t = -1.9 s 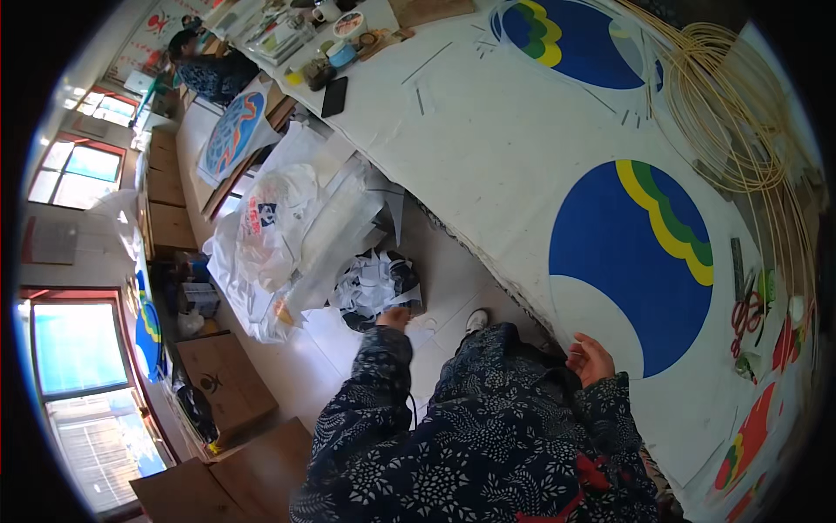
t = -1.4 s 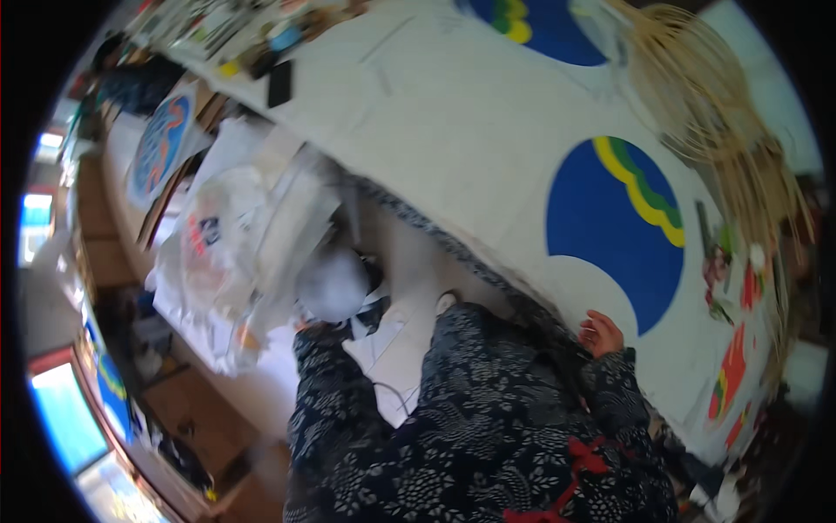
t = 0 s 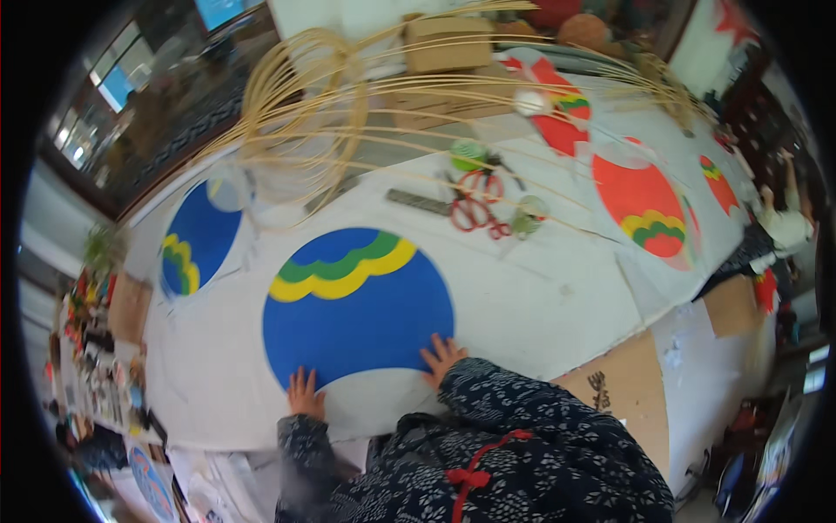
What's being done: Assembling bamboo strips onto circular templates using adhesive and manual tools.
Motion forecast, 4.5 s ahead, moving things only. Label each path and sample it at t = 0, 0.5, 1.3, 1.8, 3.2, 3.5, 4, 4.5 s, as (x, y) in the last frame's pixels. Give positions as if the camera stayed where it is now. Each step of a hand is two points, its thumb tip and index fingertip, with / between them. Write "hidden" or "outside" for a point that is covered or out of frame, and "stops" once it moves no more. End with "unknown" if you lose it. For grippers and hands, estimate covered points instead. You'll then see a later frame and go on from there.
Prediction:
bamboo hoop frame with cross stick: hidden hidden (252, 101) (144, 153) (325, 105) (201, 79) (138, 135) (185, 172)
left hand: (323, 395)/(312, 372) (381, 393)/(370, 369) (332, 374)/(312, 355) (128, 262)/(102, 268) (123, 242)/(161, 259) (122, 291)/(169, 276) (176, 343)/(212, 299) (188, 372)/(208, 333)
right hand: (425, 375)/(426, 350) (526, 242)/(537, 238) (466, 123)/(469, 118) (701, 148)/(699, 136) (761, 97)/(764, 84) unknown

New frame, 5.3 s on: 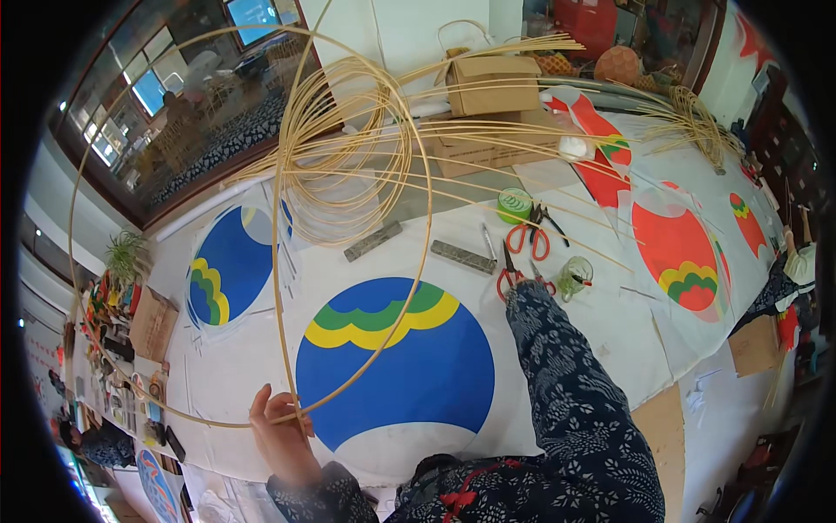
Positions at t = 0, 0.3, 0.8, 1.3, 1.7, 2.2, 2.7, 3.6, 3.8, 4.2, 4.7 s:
bamboo hoop frame with cross stick: (261, 225) (235, 238) (175, 278) (182, 265) (184, 271) (146, 365) (144, 444) (177, 465) (177, 464) (223, 387) (293, 325)
large red-handled scissors: (509, 272) (498, 337) (351, 433) (326, 436) (335, 441) (558, 337) (533, 264) (524, 279) stops
left hand: (250, 410)/(267, 384) (237, 413)/(257, 382) (212, 409)/(229, 369) (213, 399)/(228, 360) (214, 402)/(226, 363) (188, 493)/(187, 468) outside outside outside outside/(265, 497) (284, 487)/(302, 463)
right hand: (508, 295)/(517, 291) (494, 354)/(498, 337) (388, 413)/(390, 383) (373, 413)/(371, 390) (370, 422)/(381, 393) (552, 338)/(560, 344) (518, 277)/(519, 275) (394, 428)/(394, 424) (381, 522)/(369, 519) (477, 362)/(480, 345) (565, 286)/(562, 290)

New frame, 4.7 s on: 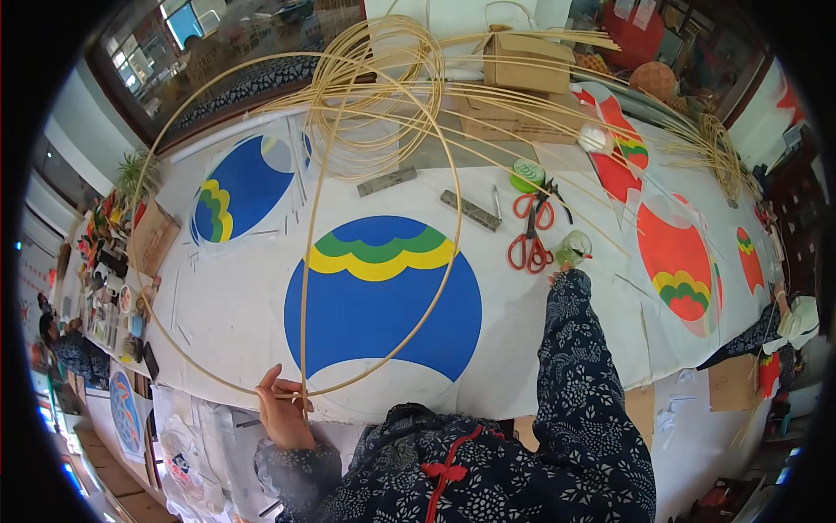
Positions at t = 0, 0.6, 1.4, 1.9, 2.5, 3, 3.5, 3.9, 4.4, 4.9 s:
bamboo hoop frame with cross stick: (303, 225) (353, 231) (399, 235) (471, 238) (448, 173) (467, 154) (456, 206) (453, 201) (457, 201) (445, 206)
glass jar of glue: (572, 251) (567, 320) stops
black glue brush: (581, 254) (578, 328) (587, 323) (592, 328) (587, 326) stops
left hand: (254, 387)/(278, 367) (278, 362)/(304, 350) (313, 359)/(343, 350) (405, 364)/(404, 347) (347, 314)/(352, 292) (376, 296)/(371, 247) (411, 313)/(410, 279) (377, 285)/(346, 256) (391, 267)/(374, 233) (415, 288)/(407, 268)
right hand: (560, 262)/(557, 266) (564, 341)/(589, 326) (599, 320)/(597, 321) (589, 325)/(587, 318) (588, 322)/(587, 316) (585, 323)/(587, 318) (584, 321)/(585, 321) (595, 330)/(596, 326) (596, 333)/(595, 330) (586, 329)/(585, 325)

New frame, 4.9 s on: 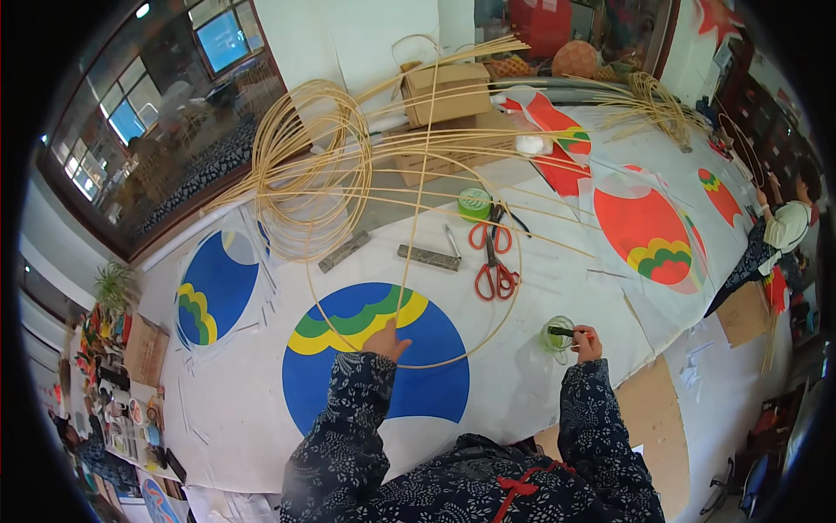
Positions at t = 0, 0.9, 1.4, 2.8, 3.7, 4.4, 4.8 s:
bamboo hoop frame with cross stick: (411, 259) (213, 212) (45, 231) (460, 328) (491, 317) (457, 354) (467, 358)
black glue brush: (566, 332) (564, 325) (566, 319) (594, 260) (613, 264) (602, 279) (402, 342)
left hand: (404, 341)/(393, 325) (205, 384)/(222, 378) unknown
right hand: (575, 334)/(573, 330) (581, 313)/(578, 318) (572, 314)/(572, 314) (623, 286)/(613, 267) (646, 269)/(630, 266) (618, 300)/(616, 289) (421, 359)/(412, 352)

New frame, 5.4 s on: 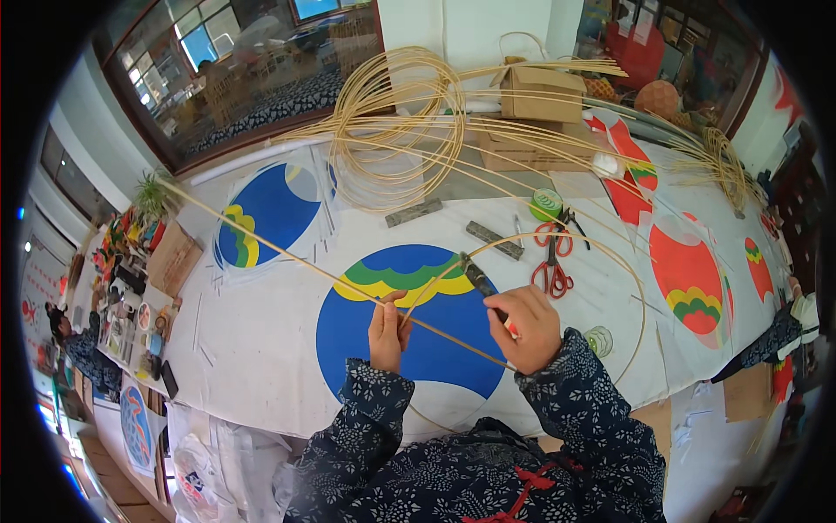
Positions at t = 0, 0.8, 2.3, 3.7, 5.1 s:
bamboo hoop frame with cross stick: (520, 340) (524, 340) (520, 336) (476, 332) (477, 332)
black glue brush: (487, 290) (437, 330) (607, 403) (607, 347) (631, 343)
left hand: (388, 302)/(404, 297) (396, 303)/(397, 284) (376, 302)/(387, 289) (325, 326)/(333, 312) (325, 327)/(333, 311)
right hand: (496, 315)/(496, 303) (456, 350)/(450, 341) (617, 396)/(615, 403) (611, 353)/(610, 344) (649, 349)/(639, 358)

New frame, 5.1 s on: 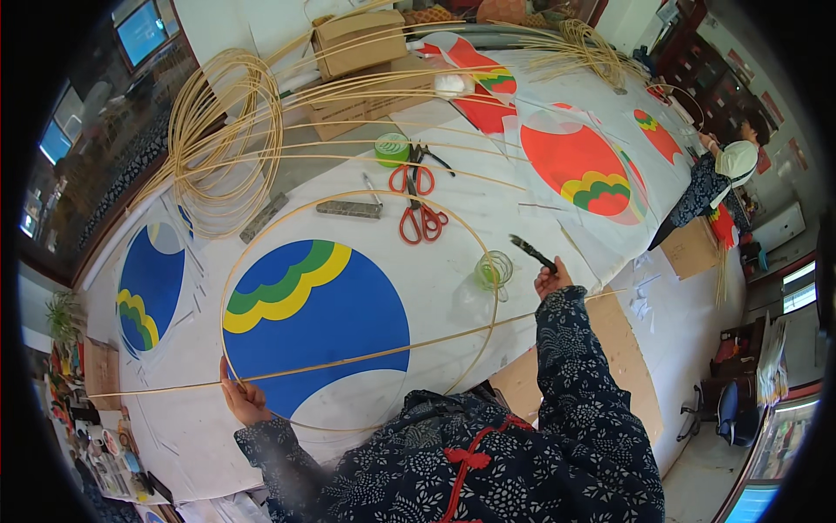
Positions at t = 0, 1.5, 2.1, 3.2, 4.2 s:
black glue brush: (534, 255) (454, 197) (503, 252) (518, 269) (334, 224)
left hand: (221, 380)/(224, 359) (229, 376)/(234, 354) (233, 368)/(237, 348) (239, 363)/(244, 342) (249, 353)/(251, 333)
right hand: (557, 254)/(549, 267) (469, 200)/(468, 193) (519, 249)/(517, 249) (527, 270)/(530, 267) (342, 239)/(342, 218)

